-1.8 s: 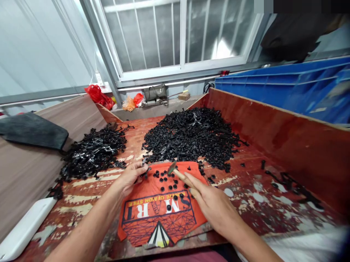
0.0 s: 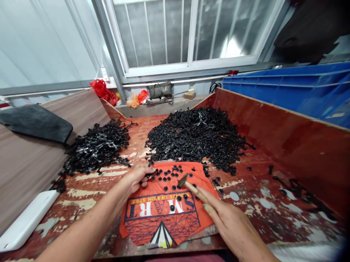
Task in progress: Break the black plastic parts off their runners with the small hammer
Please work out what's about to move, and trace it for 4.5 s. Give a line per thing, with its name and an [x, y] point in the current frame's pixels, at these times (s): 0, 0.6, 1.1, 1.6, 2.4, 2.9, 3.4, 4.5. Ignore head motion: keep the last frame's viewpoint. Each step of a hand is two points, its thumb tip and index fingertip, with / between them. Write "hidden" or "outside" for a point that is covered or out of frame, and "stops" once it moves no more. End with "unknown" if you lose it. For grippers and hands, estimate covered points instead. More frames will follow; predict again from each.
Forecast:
small hammer with wooden handle: [199, 194] [185, 179] [175, 168] [172, 171] [200, 194] [192, 189] [179, 172] [199, 189]
black plastic runner with parts: [150, 174] [151, 172] [151, 172] [151, 174] [150, 179] [151, 180] [150, 179] [138, 174]
left hand: [158, 169]/[150, 171] [159, 171]/[154, 171] [157, 173]/[152, 172] [159, 172]/[154, 172] [157, 174]/[152, 174] [156, 175]/[155, 176] [156, 175]/[155, 177] [141, 180]/[142, 180]

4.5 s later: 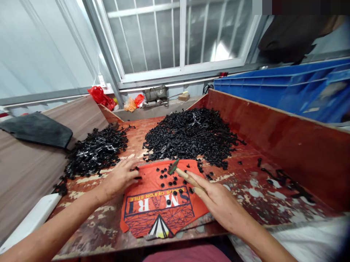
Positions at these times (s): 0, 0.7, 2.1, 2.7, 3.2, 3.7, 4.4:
small hammer with wooden handle: [191, 182] hidden [181, 186] [201, 187] [195, 196] [193, 197] [190, 198]
black plastic runner with parts: hidden hidden hidden hidden [153, 141] [149, 150] [176, 197]
left hand: [139, 178]/[141, 178] [157, 182]/[156, 191] [162, 185]/[159, 191] [117, 154]/[116, 155] [158, 142]/[155, 143] [154, 154]/[155, 152] [180, 197]/[178, 195]

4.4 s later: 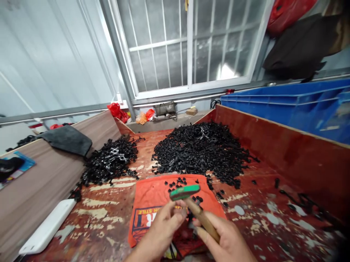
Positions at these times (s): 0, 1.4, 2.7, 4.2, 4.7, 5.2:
small hammer with wooden handle: [200, 215] [211, 227] [210, 225] [206, 225] [195, 227] [201, 228]
black plastic runner with parts: [185, 213] [171, 217] [158, 182] [173, 232] [173, 234] [175, 237]
left hand: [189, 212]/[187, 211] [171, 212]/[166, 227] [161, 180]/[160, 180] [171, 231]/[172, 236] [172, 240]/[173, 244] [174, 234]/[163, 206]
right hand: [197, 229]/[195, 231] [224, 242]/[207, 213] [220, 238]/[205, 213] [201, 237]/[201, 240] [195, 252]/[187, 235] [193, 249]/[192, 242]

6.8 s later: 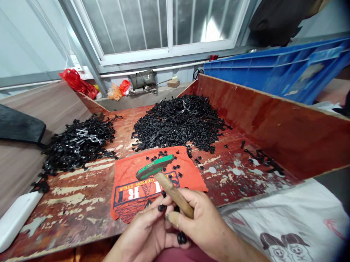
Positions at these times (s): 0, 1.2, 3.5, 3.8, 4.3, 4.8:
small hammer with wooden handle: [174, 194] [179, 190] [194, 194] stops
black plastic runner with parts: [170, 216] [161, 198] [140, 171] [141, 171] [139, 174] [136, 171]
left hand: [167, 205]/[177, 200] [160, 196]/[143, 176] [147, 161]/[144, 169] [149, 162]/[145, 171] [150, 162]/[145, 171] [146, 160]/[143, 168]
right hand: [170, 214]/[162, 207] [172, 210]/[173, 203] [202, 202]/[188, 184] stops

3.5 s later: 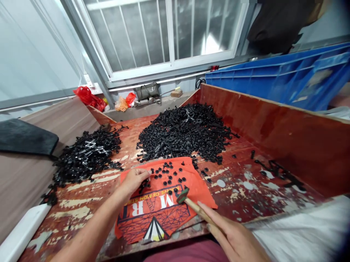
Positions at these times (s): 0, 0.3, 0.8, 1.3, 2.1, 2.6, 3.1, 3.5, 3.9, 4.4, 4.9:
small hammer with wooden handle: [201, 213] [201, 213] [202, 214] [201, 213] [200, 213] [200, 213] [200, 214] [168, 205] [175, 207] stops
black plastic runner with parts: [144, 184] [146, 184] [144, 188] [141, 184] [143, 181] [144, 182] [142, 185] [117, 197] [146, 207] [161, 216] [162, 227]
left hand: [152, 173]/[149, 182] [154, 174]/[150, 184] [155, 175]/[150, 184] [150, 172]/[148, 181] [140, 167]/[148, 172] [141, 171]/[148, 174] [137, 177]/[139, 172] [120, 192]/[116, 187] [150, 201]/[148, 192] [167, 228]/[166, 237] [169, 245]/outside
right hand: [211, 222]/[195, 200] [210, 222]/[195, 200] [211, 220]/[196, 200] [211, 221]/[197, 201] [208, 224]/[196, 203] [209, 223]/[196, 203] [209, 222]/[195, 206] [167, 209]/[159, 201] [156, 224]/[151, 223] [172, 250]/[171, 258] outside

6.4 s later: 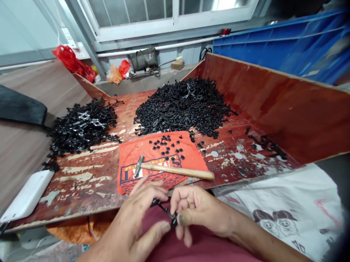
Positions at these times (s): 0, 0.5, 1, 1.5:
black plastic runner with parts: [166, 212] [161, 218] [158, 211] [154, 213]
left hand: [166, 222]/[166, 204] [179, 226]/[168, 211] [162, 209]/[158, 217] [152, 212]/[152, 220]
right hand: [175, 223]/[175, 216] [172, 229]/[171, 223] [165, 223]/[165, 215] [155, 231]/[166, 229]

